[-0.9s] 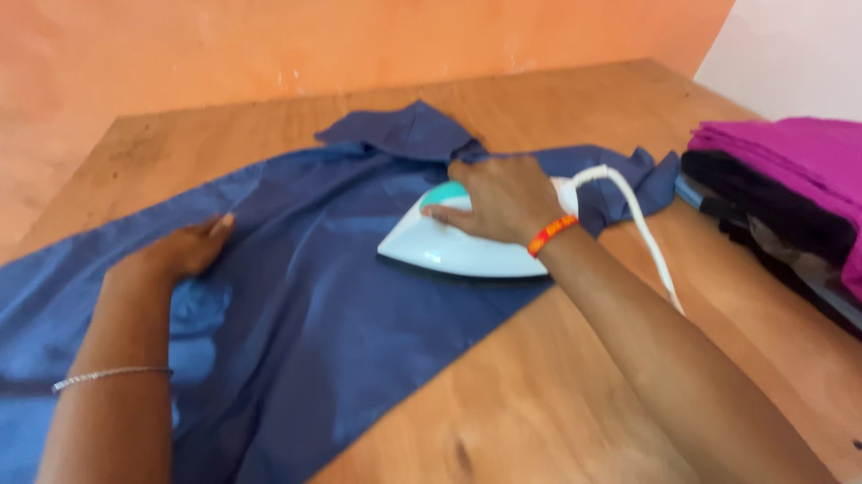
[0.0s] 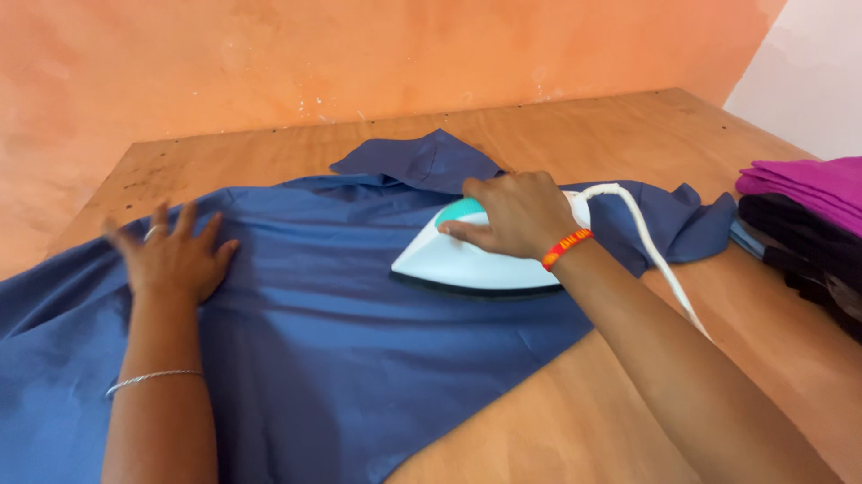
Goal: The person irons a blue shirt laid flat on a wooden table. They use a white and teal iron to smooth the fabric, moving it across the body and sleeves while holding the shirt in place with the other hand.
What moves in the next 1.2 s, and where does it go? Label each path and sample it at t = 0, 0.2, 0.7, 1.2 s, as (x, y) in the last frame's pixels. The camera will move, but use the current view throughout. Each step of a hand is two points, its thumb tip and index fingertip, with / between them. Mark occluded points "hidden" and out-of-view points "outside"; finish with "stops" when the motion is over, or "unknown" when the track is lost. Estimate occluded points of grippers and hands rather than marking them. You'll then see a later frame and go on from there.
white and teal iron: (488, 254) (475, 253) (475, 285) (491, 320)
blue shirt: (317, 309) (310, 316) (295, 318) (295, 318)
left hand: (236, 243)/(220, 210) (299, 254)/(277, 223) (332, 352)/(309, 303) (332, 353)/(308, 303)
right hand: (444, 229)/(485, 210) (429, 222)/(473, 210) (434, 270)/(468, 243) (459, 307)/(480, 266)

